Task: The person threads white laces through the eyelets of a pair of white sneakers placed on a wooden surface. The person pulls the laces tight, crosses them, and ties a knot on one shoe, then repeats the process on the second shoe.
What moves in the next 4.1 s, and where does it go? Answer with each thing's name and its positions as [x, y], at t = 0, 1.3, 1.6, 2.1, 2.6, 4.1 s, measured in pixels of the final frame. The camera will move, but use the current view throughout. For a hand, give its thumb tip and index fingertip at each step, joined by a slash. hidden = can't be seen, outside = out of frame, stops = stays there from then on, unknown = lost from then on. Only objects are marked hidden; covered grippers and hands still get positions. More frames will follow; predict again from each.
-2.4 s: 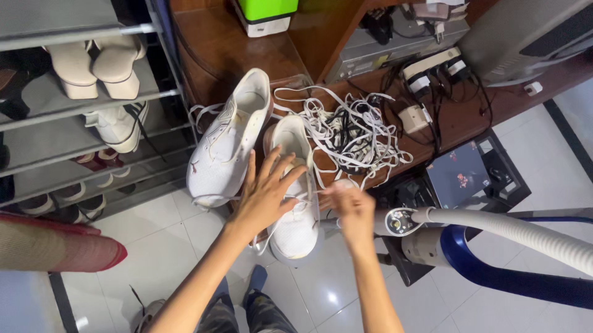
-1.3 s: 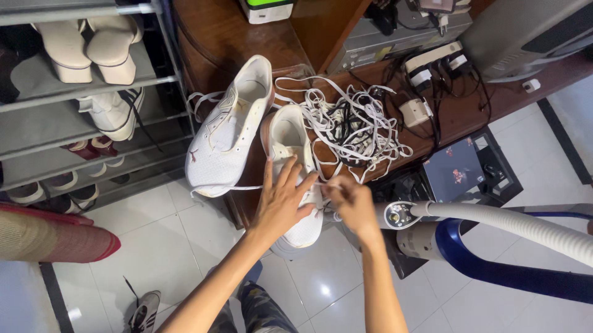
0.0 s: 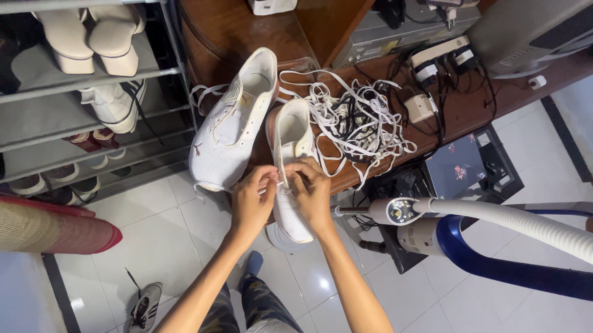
white sneaker with pink heel: [293, 171] [279, 184] [307, 186] [308, 188] [302, 177] [305, 177]
white shoelace: [281, 182] [259, 154] [256, 175] [290, 193] [288, 185] [294, 208]
left hand: [276, 176]/[275, 170] [152, 131]/[175, 129] [166, 126]/[134, 102] [279, 185]/[278, 187] [275, 194]/[272, 193] [255, 210]/[255, 208]
right hand: [290, 175]/[285, 168] [317, 180]/[309, 173] [331, 184]/[321, 162] [309, 224]/[315, 208] [298, 217]/[312, 192] [436, 179]/[416, 182]

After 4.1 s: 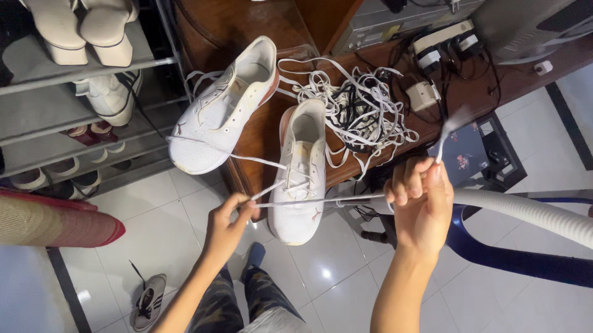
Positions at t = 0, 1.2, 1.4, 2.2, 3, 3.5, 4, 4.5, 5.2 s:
white shoelace: [292, 201] [288, 188] [286, 192] [266, 167] [310, 185] [316, 180] [322, 175] [336, 177] [361, 170]
left hand: [252, 202]/[252, 200] [289, 216]/[283, 192] [295, 210]/[291, 203] [313, 177]/[315, 163] [303, 178]/[307, 170] [311, 178]/[313, 173] [313, 184]/[311, 160] [301, 183]/[301, 160] [304, 193]/[294, 153]
right hand: [440, 172]/[419, 175] [290, 227]/[285, 215] [278, 233]/[279, 226] [316, 183]/[323, 168] [314, 182]/[323, 169] [318, 183]/[323, 169] [341, 169]/[338, 168] [430, 156]/[423, 155] [487, 165]/[480, 172]

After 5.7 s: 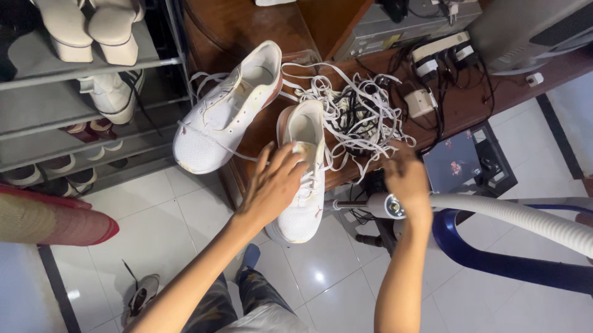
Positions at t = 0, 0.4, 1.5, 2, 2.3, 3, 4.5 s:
white shoelace: [326, 169] [301, 183] [301, 183] [301, 183] [301, 183] hidden [304, 185]
left hand: [300, 177]/[303, 164] [295, 163]/[292, 150] [301, 149]/[293, 146] [288, 170]/[293, 164] [296, 173]/[294, 152] [293, 167]/[286, 155] [290, 171]/[280, 150]
right hand: [388, 162]/[391, 144] [311, 146]/[309, 120] [317, 172]/[316, 163] [310, 180]/[304, 158] [309, 176]/[307, 157] [308, 184]/[306, 168] [326, 162]/[321, 153]

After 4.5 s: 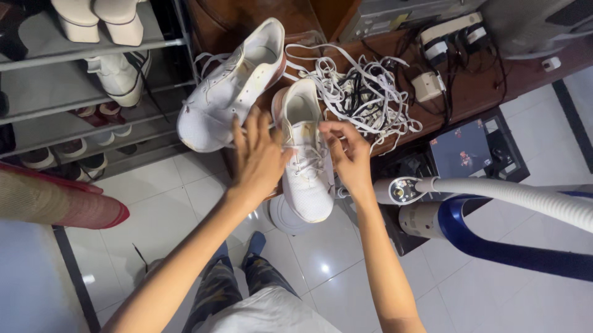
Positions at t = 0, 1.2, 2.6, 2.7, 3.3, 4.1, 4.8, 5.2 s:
white shoelace: [307, 159] [244, 159] [289, 149] [292, 151] [300, 151] [299, 150] [296, 152] [302, 148]
left hand: [293, 145]/[283, 124] [161, 129]/[189, 135] [275, 155]/[273, 158] [283, 145]/[278, 147] [290, 152]/[285, 149] [295, 146]/[292, 143] [297, 145]/[297, 144] [302, 146]/[300, 143]
right hand: [330, 138]/[324, 128] [277, 227]/[281, 222] [313, 139]/[308, 125] [311, 127]/[310, 108] [309, 130]/[311, 120] [308, 127]/[307, 117] [313, 149]/[317, 138] [316, 149]/[319, 143]

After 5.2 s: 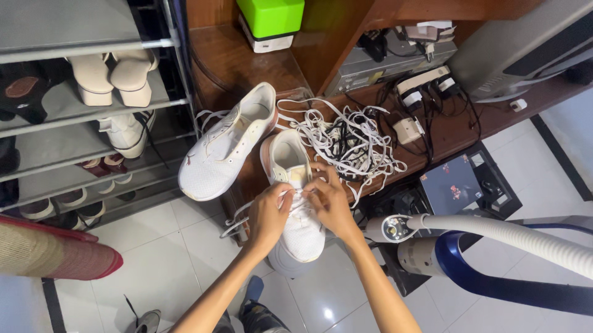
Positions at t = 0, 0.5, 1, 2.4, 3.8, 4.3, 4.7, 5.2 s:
white shoelace: [292, 195] [300, 196] [327, 181] [285, 193] [287, 203] [304, 202] [307, 199] [308, 197]
left hand: [292, 193]/[290, 191] [299, 198]/[294, 191] [286, 197]/[278, 169] [234, 187]/[221, 174] [249, 179]/[258, 174] [294, 187]/[292, 181] [301, 186]/[301, 178] [301, 187]/[304, 176]
right hand: [305, 195]/[307, 190] [311, 192]/[312, 194] [406, 162]/[400, 155] [339, 202]/[323, 194] [310, 188]/[317, 178] [313, 188]/[314, 179] stops

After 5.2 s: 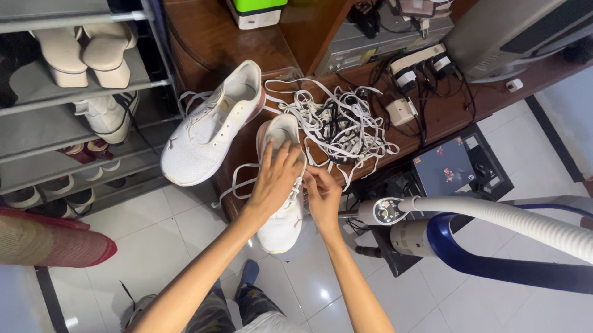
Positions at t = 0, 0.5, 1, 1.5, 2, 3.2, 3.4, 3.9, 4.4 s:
white shoelace: [299, 182] [294, 174] [338, 164] [288, 182] [286, 181] [277, 178] [279, 192] [282, 199] [296, 181]
left hand: [292, 172]/[295, 161] [288, 172]/[282, 142] [282, 162]/[277, 145] [268, 179]/[258, 180] [272, 192]/[256, 185] [243, 175]/[252, 176] [270, 203]/[269, 206] [262, 191]/[264, 188] [267, 178]/[250, 184]
right hand: [307, 174]/[304, 166] [321, 165]/[319, 163] [513, 166]/[502, 169] [308, 160]/[304, 153] [305, 169]/[304, 172] [322, 157]/[330, 142] [287, 196]/[283, 192] [291, 185]/[291, 156] [324, 181]/[317, 175]

